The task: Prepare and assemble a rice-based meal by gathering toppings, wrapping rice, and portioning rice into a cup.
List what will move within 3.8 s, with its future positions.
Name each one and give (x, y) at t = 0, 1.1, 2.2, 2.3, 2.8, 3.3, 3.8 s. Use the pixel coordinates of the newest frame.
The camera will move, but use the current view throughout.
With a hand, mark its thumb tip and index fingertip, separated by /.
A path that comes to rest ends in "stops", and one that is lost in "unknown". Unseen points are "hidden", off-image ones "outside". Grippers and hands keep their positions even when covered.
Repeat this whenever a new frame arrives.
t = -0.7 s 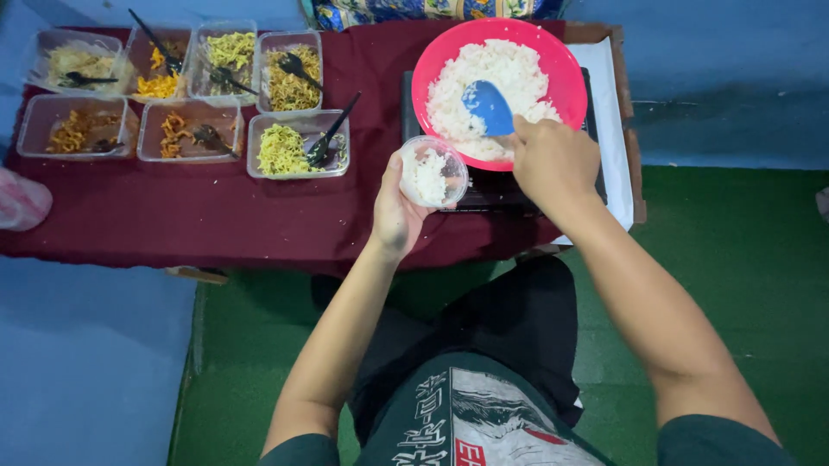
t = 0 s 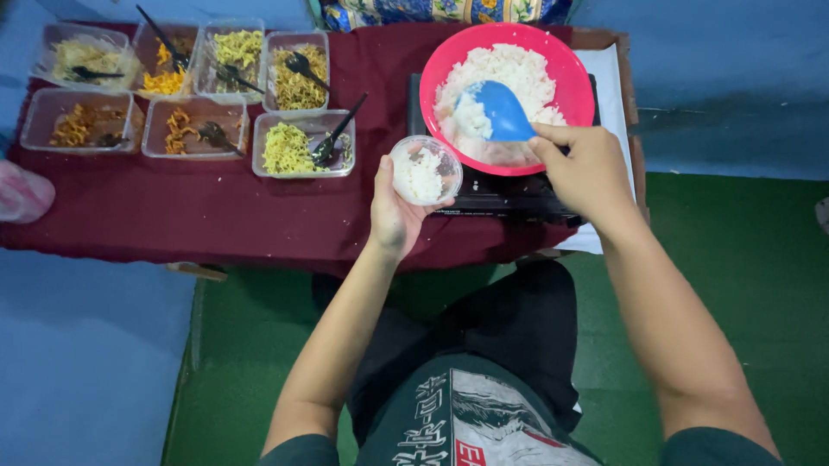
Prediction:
small clear plastic cup of rice: (424, 171) (431, 216) (427, 218) (428, 216) (438, 198) (399, 210) (322, 205)
blue plastic rice scoop: (499, 113) (457, 201) (450, 219) (451, 215) (464, 200) (471, 164) (500, 126)
left hand: (383, 155)/(424, 148) (388, 196)/(422, 179) (387, 196)/(425, 185) (391, 201)/(422, 186) (459, 246)/(428, 167) (434, 244)/(377, 175) (352, 217)/(305, 193)
right hand: (536, 143)/(527, 128) (506, 223)/(491, 214) (496, 241)/(488, 229) (499, 237)/(490, 223) (516, 219)/(504, 209) (520, 198)/(509, 187) (535, 157)/(537, 144)

